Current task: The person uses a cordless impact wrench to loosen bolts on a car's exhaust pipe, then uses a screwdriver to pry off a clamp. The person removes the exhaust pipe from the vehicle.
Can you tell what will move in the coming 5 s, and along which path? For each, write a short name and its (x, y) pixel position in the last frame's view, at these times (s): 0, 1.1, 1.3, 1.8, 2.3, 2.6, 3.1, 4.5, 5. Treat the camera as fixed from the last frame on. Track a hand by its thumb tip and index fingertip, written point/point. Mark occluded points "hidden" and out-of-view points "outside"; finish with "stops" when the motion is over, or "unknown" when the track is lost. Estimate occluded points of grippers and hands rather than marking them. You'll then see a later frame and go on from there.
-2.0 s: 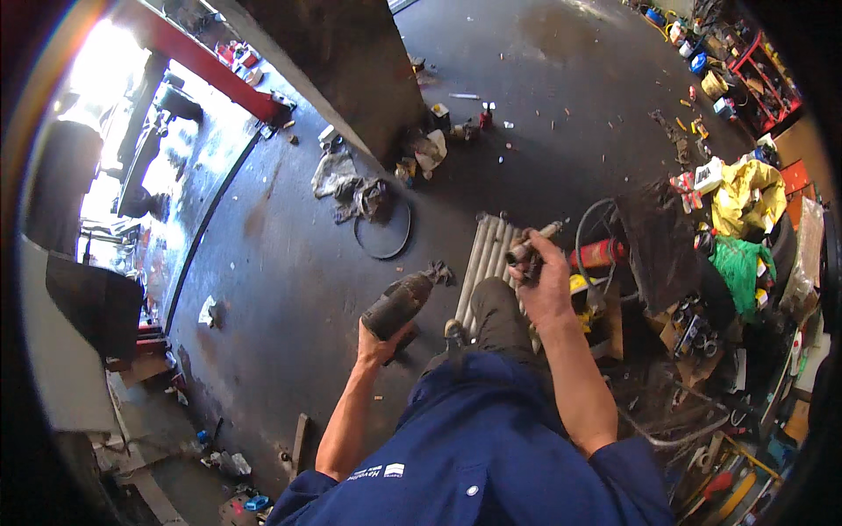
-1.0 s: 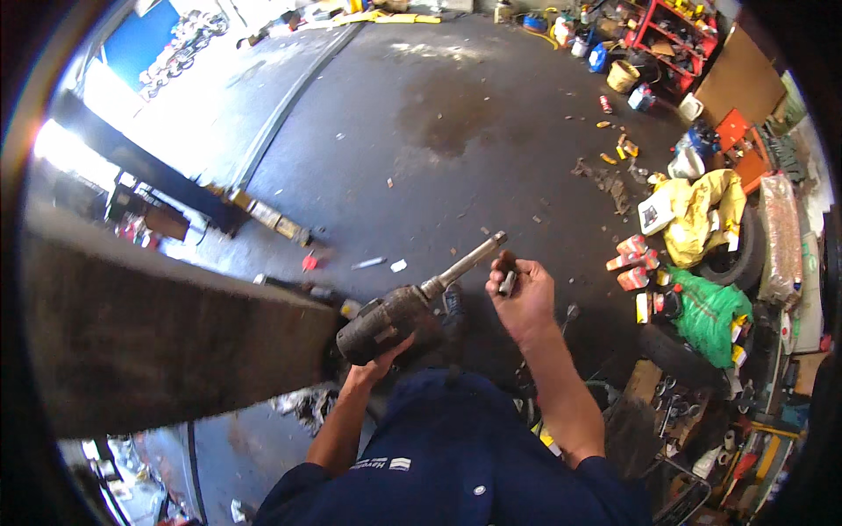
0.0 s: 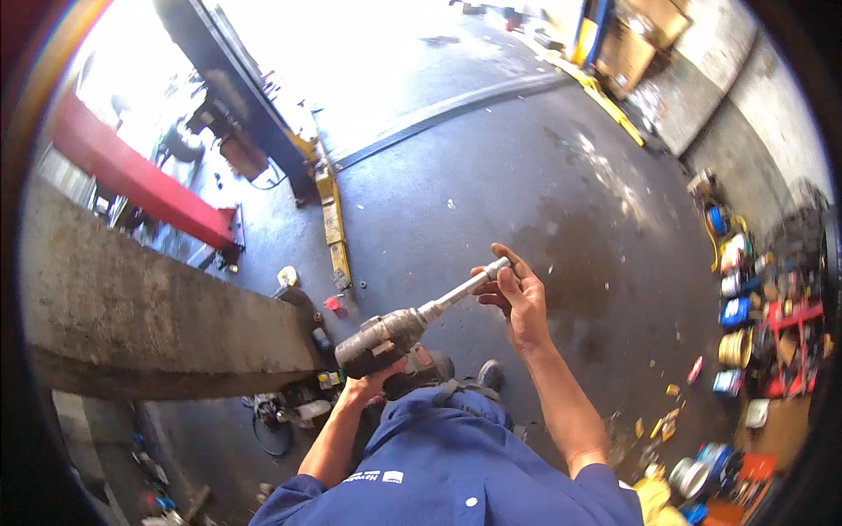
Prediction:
cordless impact wrench: (382, 345) (316, 114) (307, 93) (298, 58) (266, 58) (249, 58) (214, 86) (168, 105) (169, 104)
steel extension bar: (455, 296) (333, 86) (322, 68) (301, 40) (264, 51) (241, 58) (209, 85) (174, 92) (175, 92)
chrome socket: (497, 266) (341, 72) (328, 55) (301, 32) (263, 46) (238, 55) (206, 82) (179, 86) (180, 85)
left hand: (403, 366)/(394, 343) (327, 111)/(324, 112) (319, 88)/(318, 89) (306, 53)/(304, 55) (272, 54)/(271, 55) (254, 54)/(254, 56) (220, 81)/(219, 83) (172, 102)/(172, 103) (172, 101)/(171, 103)
right hand: (503, 273)/(493, 256) (476, 183)/(479, 188) (428, 103)/(434, 105) (389, 71)/(393, 73) (378, 75)/(384, 76) (318, 43)/(322, 44) (284, 71)/(287, 72) (176, 82)/(176, 85) (176, 85)/(177, 86)

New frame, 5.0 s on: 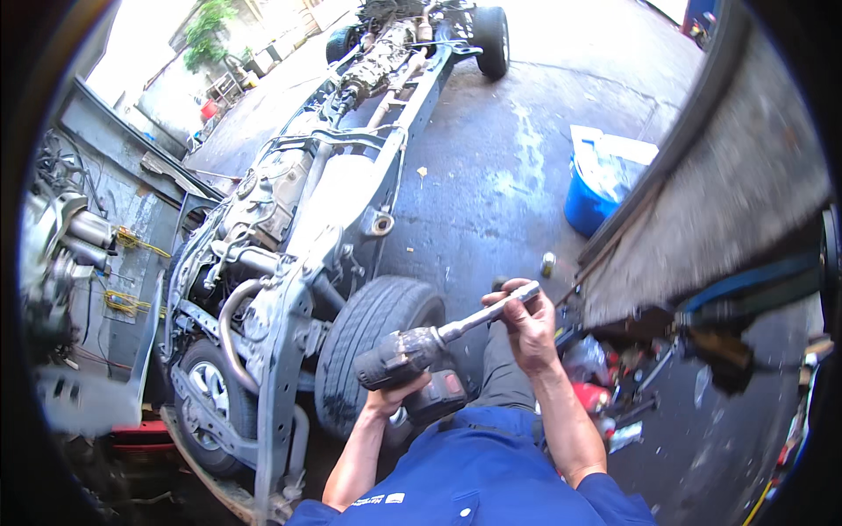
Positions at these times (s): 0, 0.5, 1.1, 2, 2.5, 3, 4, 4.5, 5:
cordless impact wrench: (400, 360) (390, 135) (416, 64) (388, 123) (389, 129) (387, 128) (385, 125) stops
steel extension bar: (474, 320) (425, 85) (427, 37) (396, 114) (398, 120) (396, 120) stops
chrome socket: (525, 292) (452, 63) (435, 23) (401, 108) stops
left hand: (423, 375)/(417, 364) (416, 135)/(412, 139) (430, 58)/(430, 66) (397, 117)/(398, 124) (396, 124)/(397, 131) (395, 124)/(395, 131) (392, 120)/(392, 129) (390, 121)/(390, 129) (386, 118)/(385, 121)
right hand: (507, 298)/(503, 281) (434, 56)/(437, 58) (425, 25)/(429, 28) (433, 83)/(451, 79) stops

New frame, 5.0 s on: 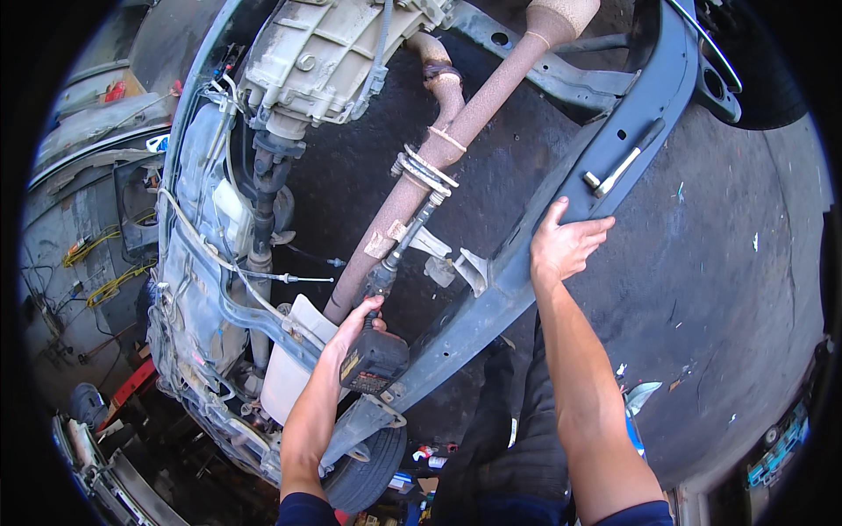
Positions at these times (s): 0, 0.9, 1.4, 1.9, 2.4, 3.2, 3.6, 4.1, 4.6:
chrome socket: (428, 209) (431, 213) (433, 215) (431, 214) (439, 211) (440, 217) (440, 216) stops
left hand: (380, 297)/(376, 314) (388, 298)/(390, 307) (387, 300)/(389, 312) (400, 301)/(398, 308) (404, 297)/(403, 308) (404, 307)/(404, 315) stops
right hand: (563, 201)/(615, 222) (422, 216)/(421, 226) (422, 219)/(425, 228) (417, 216)/(422, 220) (490, 228)/(495, 211) (504, 232)/(516, 234) stops

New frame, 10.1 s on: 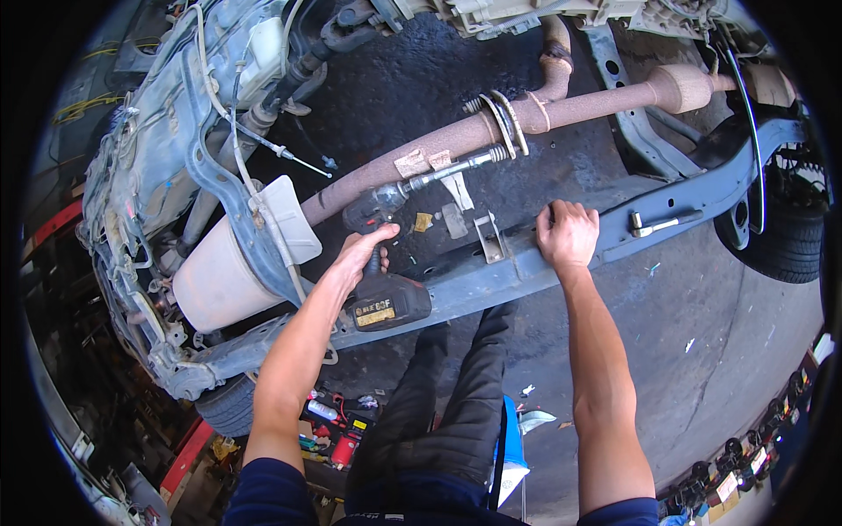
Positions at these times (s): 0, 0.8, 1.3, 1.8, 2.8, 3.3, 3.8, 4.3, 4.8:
cordless impact wrench: (372, 210) (375, 210) (378, 212) (375, 215) (346, 300) (239, 307) (224, 246) (213, 252) (210, 251)
steel extension bar: (441, 174) (447, 176) (445, 179) (445, 180) (409, 253) (277, 281) (258, 238) (249, 246) (234, 247)
chrome socket: (479, 160) (479, 158) (481, 158) (478, 157) (400, 232) (267, 277) (260, 260) (254, 247) (253, 229)
left hand: (397, 227)/(390, 237) (396, 229)/(390, 235) (402, 229)/(394, 238) (403, 232)/(397, 237) (365, 319)/(364, 320) (249, 320)/(249, 319) (230, 266)/(215, 262) (216, 266)/(192, 258) (454, 183)/(436, 117)
right hand: (547, 208)/(554, 217) (547, 209)/(554, 220) (475, 159)/(476, 177) (470, 156)/(467, 175) (434, 210)/(431, 217) (276, 281)/(285, 273) (261, 249)/(261, 236) (299, 244)/(309, 222) (589, 100)/(582, 133)

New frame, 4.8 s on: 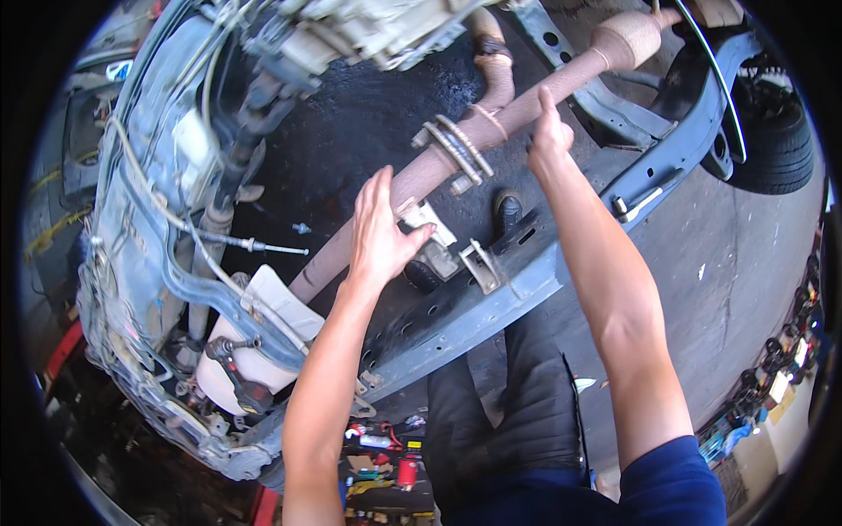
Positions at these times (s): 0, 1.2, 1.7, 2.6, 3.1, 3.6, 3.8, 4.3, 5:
left hand: (428, 227)/(388, 167) (409, 169)/(403, 188) (410, 169)/(406, 191) (414, 167)/(413, 166) (409, 140)/(413, 171) (431, 150)/(424, 156) (452, 160)/(436, 151) (452, 129)/(448, 151) (394, 208)/(381, 202)
right hand: (538, 87)/(540, 120) (517, 95)/(518, 106) (516, 102)/(518, 112) (533, 88)/(529, 104) (535, 94)/(530, 109) (536, 97)/(536, 114) (537, 97)/(538, 115) (534, 97)/(537, 116) (522, 160)/(519, 174)

